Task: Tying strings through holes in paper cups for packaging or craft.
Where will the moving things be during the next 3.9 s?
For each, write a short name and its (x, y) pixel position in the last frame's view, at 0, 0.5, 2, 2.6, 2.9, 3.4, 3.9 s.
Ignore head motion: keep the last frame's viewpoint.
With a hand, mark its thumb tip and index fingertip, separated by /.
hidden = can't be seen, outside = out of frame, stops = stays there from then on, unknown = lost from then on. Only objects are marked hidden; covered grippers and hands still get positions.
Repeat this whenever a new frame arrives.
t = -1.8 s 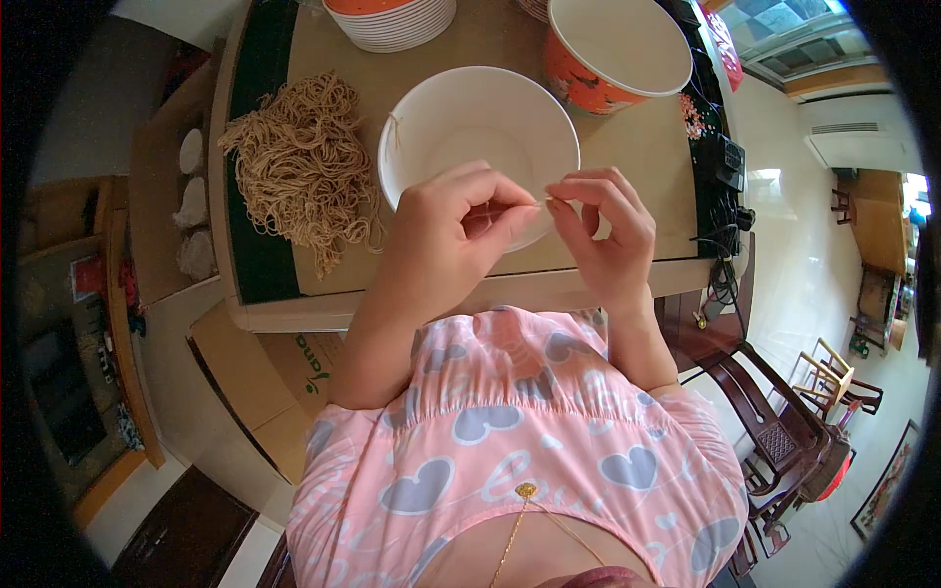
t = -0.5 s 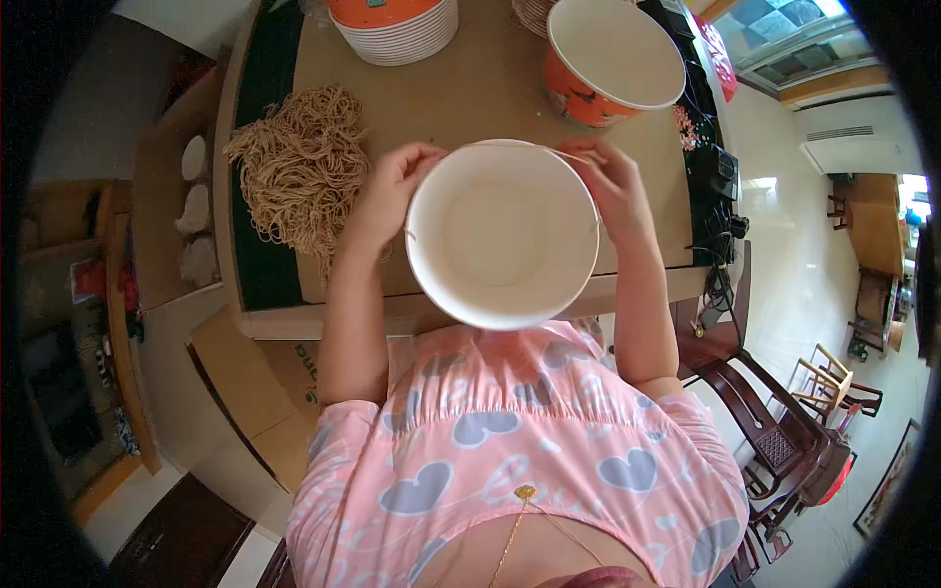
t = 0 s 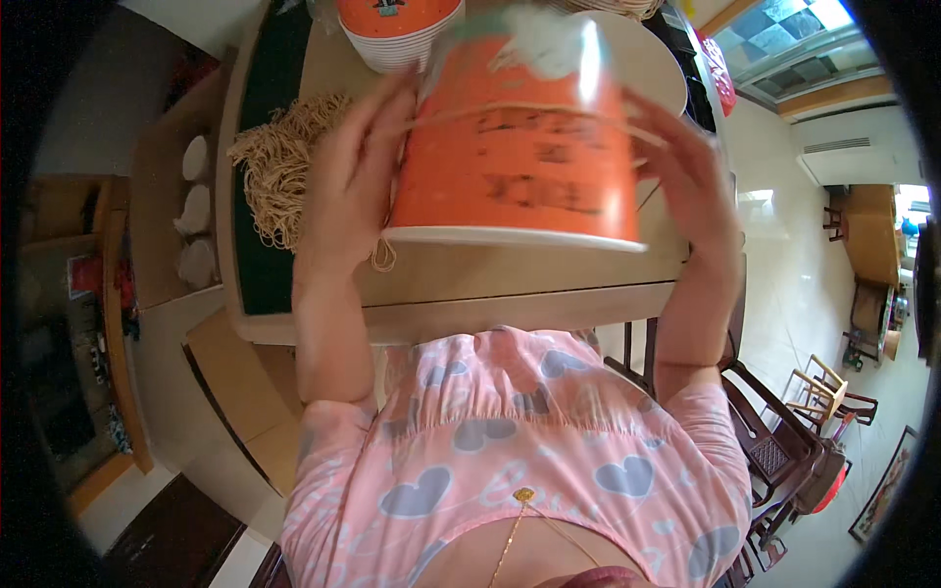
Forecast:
orange paper cup with white interior: (650, 62) (650, 62) (390, 131) (492, 131) (511, 119) stops

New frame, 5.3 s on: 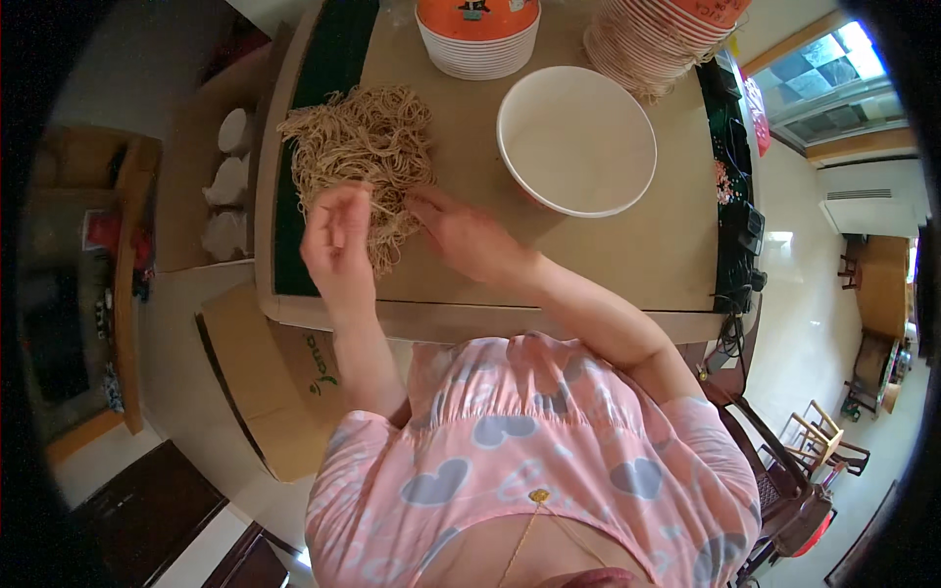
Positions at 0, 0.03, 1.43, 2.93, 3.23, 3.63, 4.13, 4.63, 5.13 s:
piece of tan twine: hidden hidden (674, 281) (642, 256) (641, 255) (641, 256) (627, 257) stops
left hand: (370, 204)/(366, 198) (358, 199)/(355, 193) (492, 209)/(496, 182) (560, 264)/(543, 303) (553, 271)/(537, 298) (546, 280)/(537, 290) (537, 255)/(537, 284) (544, 269)/(540, 281) (545, 277)/(539, 275)
right hand: (430, 239)/(407, 203) (431, 232)/(412, 199) (790, 262)/(785, 260) (570, 298)/(574, 289) (568, 292)/(570, 285) (564, 289)/(567, 284) (553, 282)/(560, 278) (556, 279)/(557, 278) (562, 280)/(561, 279)

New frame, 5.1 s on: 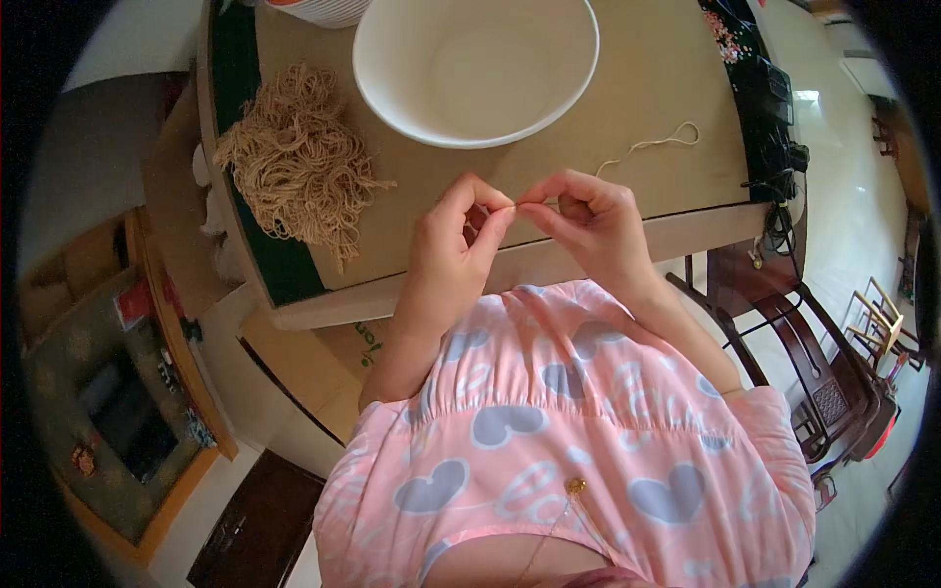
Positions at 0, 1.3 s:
orange paper cup with white interior: (475, 62) (437, 63)
piece of tan twine: (617, 160) (605, 135)
left hand: (508, 211)/(500, 211) (519, 120)/(520, 79)
right hand: (530, 209)/(530, 208) (540, 109)/(559, 101)

